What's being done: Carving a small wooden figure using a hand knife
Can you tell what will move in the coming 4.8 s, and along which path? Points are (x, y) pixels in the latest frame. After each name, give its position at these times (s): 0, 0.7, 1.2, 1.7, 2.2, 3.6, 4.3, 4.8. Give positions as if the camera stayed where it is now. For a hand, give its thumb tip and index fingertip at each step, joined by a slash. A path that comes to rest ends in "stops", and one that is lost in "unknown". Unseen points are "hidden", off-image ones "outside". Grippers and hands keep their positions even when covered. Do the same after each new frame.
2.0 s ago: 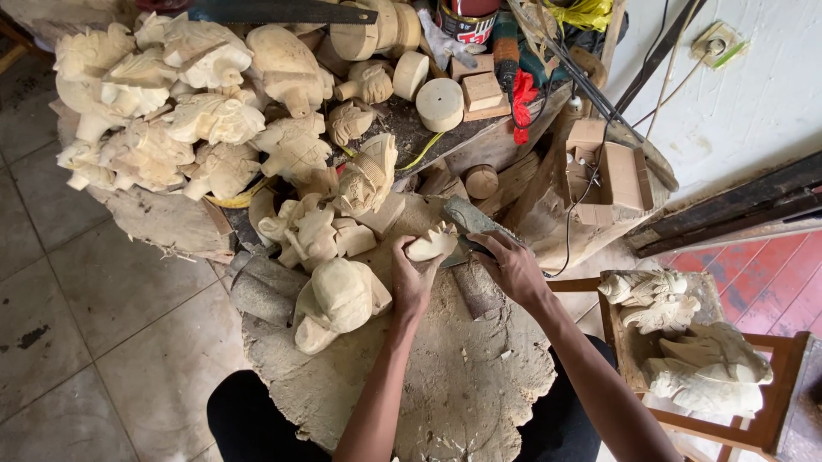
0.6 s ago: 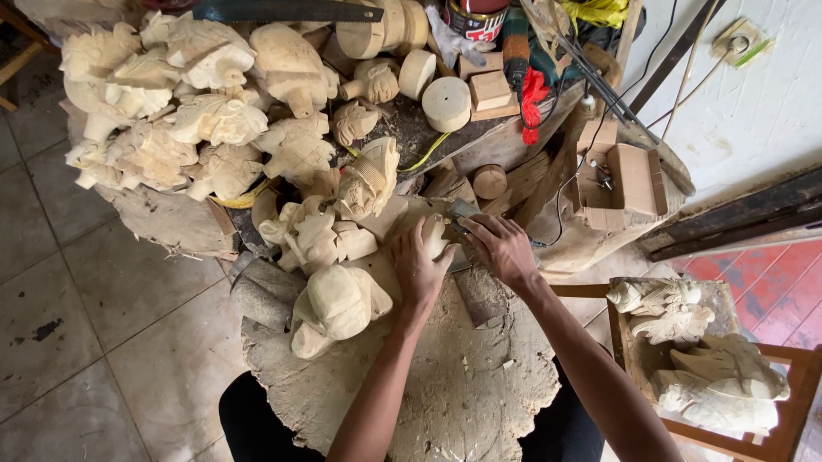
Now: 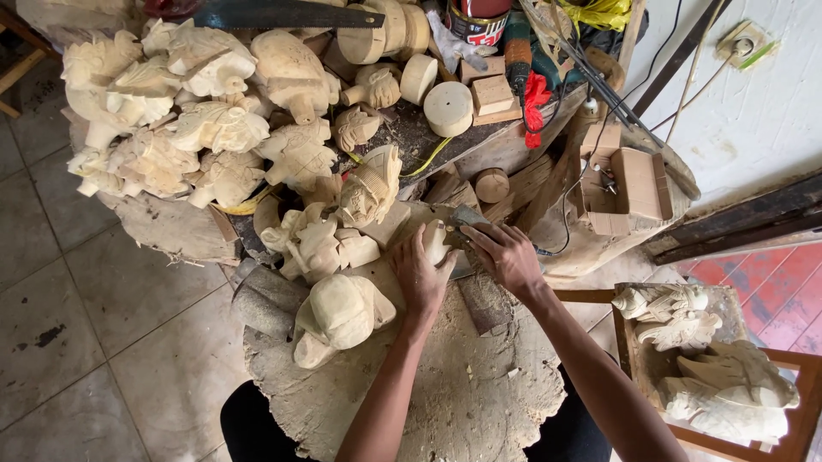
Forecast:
left hand: (458, 255)/(423, 225) (452, 256)/(418, 223) (449, 253)/(421, 223) (443, 248)/(411, 222) (449, 252)/(418, 224) (452, 255)/(424, 224) stops

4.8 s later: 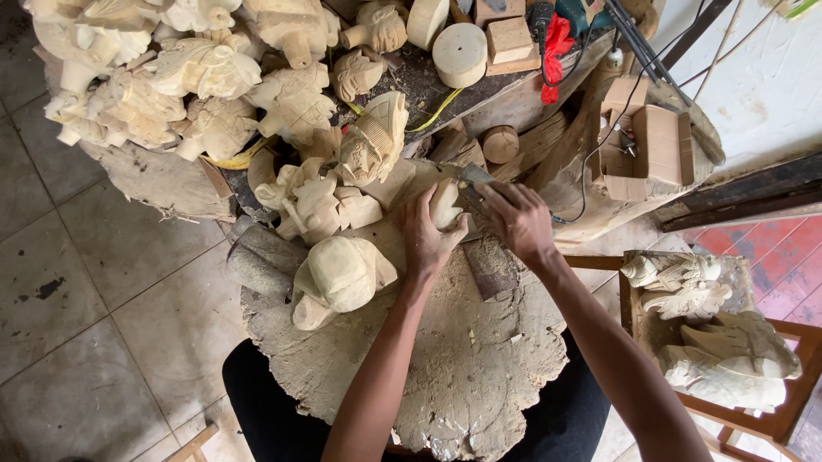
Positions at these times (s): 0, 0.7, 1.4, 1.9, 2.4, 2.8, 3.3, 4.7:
right hand: (483, 205)/(481, 192) (481, 207)/(475, 194) (480, 213)/(470, 200) (485, 205)/(480, 192) (476, 214)/(466, 205) (474, 217)/(467, 208) (475, 218)/(465, 205) (480, 212)/(469, 198)

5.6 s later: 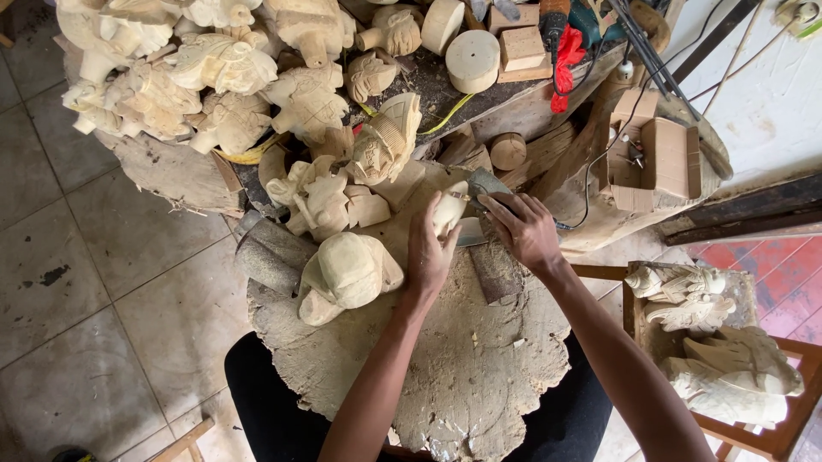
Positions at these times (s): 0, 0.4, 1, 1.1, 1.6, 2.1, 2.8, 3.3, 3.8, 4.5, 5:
right hand: (489, 213)/(482, 200) (487, 219)/(478, 206) (490, 223)/(479, 207) (485, 223)/(473, 210) (489, 225)/(477, 210) (485, 228)/(476, 216) (485, 225)/(472, 212) (490, 223)/(478, 210) stops

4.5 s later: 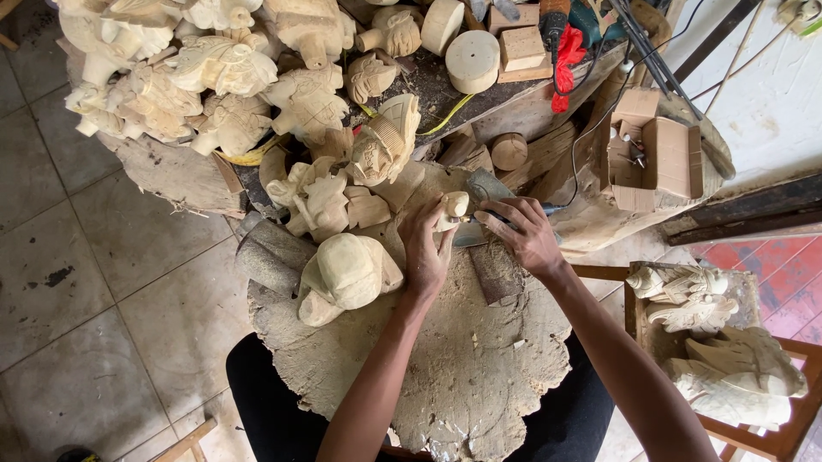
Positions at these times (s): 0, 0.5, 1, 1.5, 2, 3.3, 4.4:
left hand: (460, 224)/(444, 205) (457, 223)/(441, 203) (456, 221)/(436, 202) (463, 224)/(447, 202) (456, 222)/(436, 203) (460, 223)/(441, 205) (462, 212)/(448, 184)

